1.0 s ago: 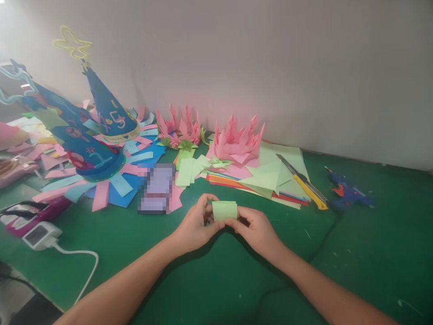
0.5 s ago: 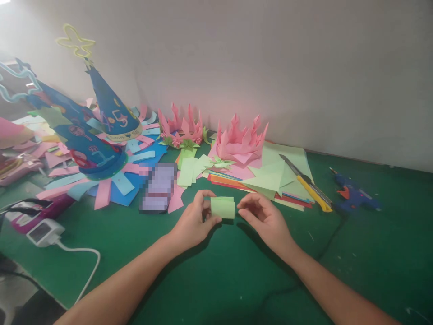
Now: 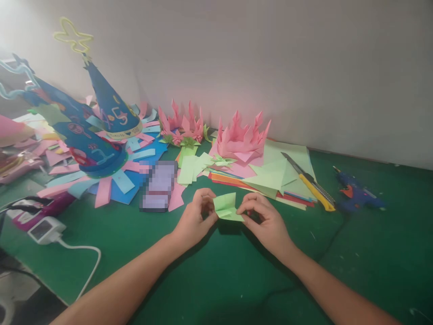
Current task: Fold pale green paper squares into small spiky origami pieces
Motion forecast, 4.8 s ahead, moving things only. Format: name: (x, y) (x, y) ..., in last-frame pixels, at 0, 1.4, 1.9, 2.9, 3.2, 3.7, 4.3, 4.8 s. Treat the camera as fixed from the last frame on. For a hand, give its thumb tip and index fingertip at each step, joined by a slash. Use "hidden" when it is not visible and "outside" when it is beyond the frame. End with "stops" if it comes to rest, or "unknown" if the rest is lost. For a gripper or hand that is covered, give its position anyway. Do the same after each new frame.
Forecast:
left hand: (218, 212)/(213, 198) (225, 218)/(226, 222) (220, 213)/(219, 217) (219, 213)/(216, 207) (214, 211)/(217, 211) (211, 213)/(217, 219) (219, 227)/(231, 226) (216, 223)/(231, 224)
right hand: (243, 213)/(239, 216) (236, 216)/(234, 216) (235, 213)/(232, 218) (235, 218)/(231, 218) stops

